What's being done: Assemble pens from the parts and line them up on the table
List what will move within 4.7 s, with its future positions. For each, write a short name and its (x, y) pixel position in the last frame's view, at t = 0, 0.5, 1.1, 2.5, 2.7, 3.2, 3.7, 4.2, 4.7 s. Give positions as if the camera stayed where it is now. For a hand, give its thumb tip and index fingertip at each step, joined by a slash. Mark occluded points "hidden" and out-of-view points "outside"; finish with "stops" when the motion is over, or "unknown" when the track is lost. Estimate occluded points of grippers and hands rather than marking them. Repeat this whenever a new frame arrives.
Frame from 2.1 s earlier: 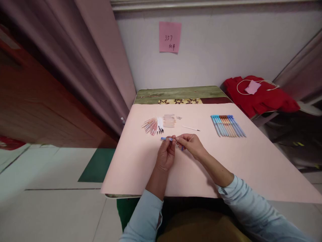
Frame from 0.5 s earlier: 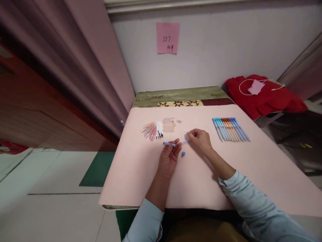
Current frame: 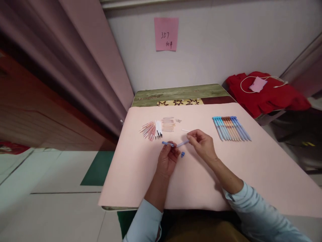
blue pen upper barrel: (168, 144) (165, 146) (170, 161) (159, 150) (158, 148) (159, 146) (161, 147) (157, 150) (160, 147)
left hand: (170, 144)/(171, 143) (168, 145)/(170, 145) (176, 158)/(177, 160) (157, 150)/(160, 149) (158, 147)/(159, 144) (161, 146)/(162, 144) (161, 146)/(163, 146) (157, 150)/(159, 149) (155, 146)/(159, 146)
right hand: (188, 137)/(187, 137) (174, 149)/(172, 151) (174, 164)/(178, 163) (198, 144)/(197, 143) (192, 139)/(190, 138) (174, 140)/(174, 141) (182, 146)/(182, 143) (197, 138)/(194, 136) (199, 137)/(196, 136)

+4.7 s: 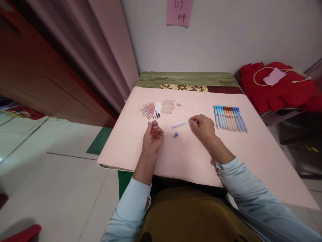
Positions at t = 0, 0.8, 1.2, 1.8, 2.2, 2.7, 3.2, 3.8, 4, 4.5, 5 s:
blue pen upper barrel: (153, 124) (155, 124) (162, 113) (165, 116) (166, 116) (162, 111) (153, 109) (152, 105) (153, 105) (157, 105) (163, 112)
pale blue pen lower barrel: (179, 125) (176, 121) (192, 109) (198, 105) (191, 107) (187, 110) (198, 122) (189, 124) (189, 124) (192, 123) (188, 121)
white ink refill with black tip: (187, 116) (187, 116) (187, 116) (187, 116) (185, 112) (175, 114) (169, 113) (168, 110) (170, 109) (173, 110) (179, 112)
left hand: (149, 122)/(152, 122) (154, 123)/(157, 122) (162, 114)/(164, 112) (165, 117)/(167, 115) (167, 115)/(169, 115) (162, 110)/(163, 107) (152, 108)/(154, 104) (150, 104)/(152, 100) (151, 103)/(154, 99) (154, 104)/(158, 100) (165, 109)/(167, 108)
right hand: (193, 120)/(191, 120) (180, 122)/(179, 122) (188, 114)/(189, 112) (196, 110)/(195, 110) (188, 113)/(190, 114) (180, 112)/(184, 118) (195, 121)/(196, 121) (188, 124)/(192, 124) (188, 124)/(191, 123) (191, 124)/(193, 123) (187, 123)/(188, 121)

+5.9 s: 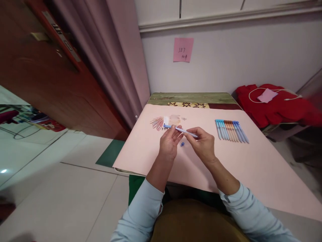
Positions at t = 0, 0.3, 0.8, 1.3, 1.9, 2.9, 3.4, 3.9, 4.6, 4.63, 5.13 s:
blue pen upper barrel: (169, 127) (169, 131) (166, 132) (166, 133) (170, 132) (186, 129) (188, 135) (209, 131) (188, 131) (187, 130) (185, 131)
pale blue pen lower barrel: (190, 134) (184, 139) (184, 139) (182, 143) (184, 141) (197, 144) (197, 147) (214, 146) (196, 144) (195, 143) (194, 145)
small blue pen cap: (183, 144) (183, 144) (183, 144) (183, 144) (183, 144) (183, 144) (183, 144) (183, 144) (179, 125) (179, 124) (183, 126)
left hand: (175, 126)/(176, 127) (174, 132)/(176, 133) (170, 132)/(172, 132) (171, 134)/(171, 135) (175, 133)/(175, 134) (187, 132)/(189, 136) (195, 136)/(195, 140) unknown
right hand: (186, 133)/(187, 133) (185, 136)/(186, 141) (183, 142)/(185, 142) (182, 144)/(183, 141) (187, 144)/(189, 140) (195, 139)/(192, 148) (195, 144)/(194, 152) (210, 139)/(210, 140) (193, 139)/(191, 142) (192, 139)/(190, 141) (190, 139)/(188, 142)

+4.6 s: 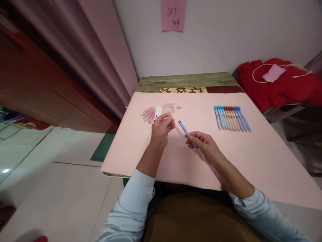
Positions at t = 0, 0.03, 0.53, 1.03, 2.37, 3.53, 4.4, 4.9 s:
blue pen upper barrel: (183, 126) (181, 126) (179, 128) (178, 129) (262, 108) (247, 110) (243, 112) (241, 113)
pale blue pen lower barrel: (192, 141) (191, 141) (190, 144) (189, 150) (270, 123) (252, 121) (248, 123) (246, 125)
small blue pen cap: (172, 118) (172, 117) (176, 120) (174, 121) (261, 102) (247, 104) (241, 106) (238, 107)
left hand: (172, 116)/(170, 115) (172, 115)/(171, 115) (175, 116)/(176, 116) (173, 117)/(173, 118) (181, 140)/(176, 135) (224, 109)/(218, 109) (164, 132)/(164, 131) (156, 138)/(159, 138)
right hand: (188, 137)/(187, 138) (187, 137)/(186, 138) (185, 138)/(183, 140) (186, 143)/(182, 144) (262, 120)/(261, 120) (249, 115)/(248, 115) (224, 106)/(223, 107) (174, 115)/(173, 116)

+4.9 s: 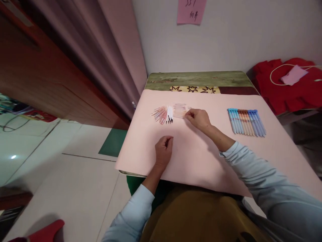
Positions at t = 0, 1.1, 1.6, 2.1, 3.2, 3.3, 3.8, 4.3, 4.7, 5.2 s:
right hand: (188, 116)/(187, 116) (200, 131)/(203, 128) (199, 115)/(201, 110) (195, 110)/(196, 108) (198, 106)/(197, 107) (198, 105)/(197, 105) (189, 108)/(187, 107) (188, 108)/(186, 107) (191, 107)/(190, 106) (200, 119)/(197, 118)

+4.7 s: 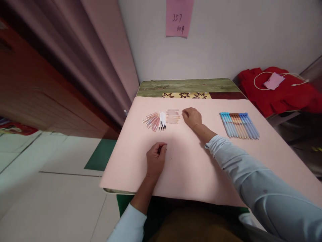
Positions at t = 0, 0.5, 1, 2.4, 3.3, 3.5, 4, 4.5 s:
white ink refill with black tip: hidden hidden hidden hidden (163, 120) (169, 122) (185, 137) (183, 139)
left hand: (166, 147)/(167, 147) (165, 149)/(166, 148) (148, 121)/(146, 115) (141, 124)/(141, 120) (148, 128)/(147, 124) (147, 128)/(146, 124) (160, 134)/(157, 130) (160, 131)/(158, 131)
right hand: (185, 114)/(183, 112) (193, 125)/(191, 124) (191, 127)/(190, 127) (174, 128)/(176, 130) (167, 125)/(168, 123) (175, 132)/(177, 135) (189, 146)/(192, 148) (190, 146)/(192, 149)

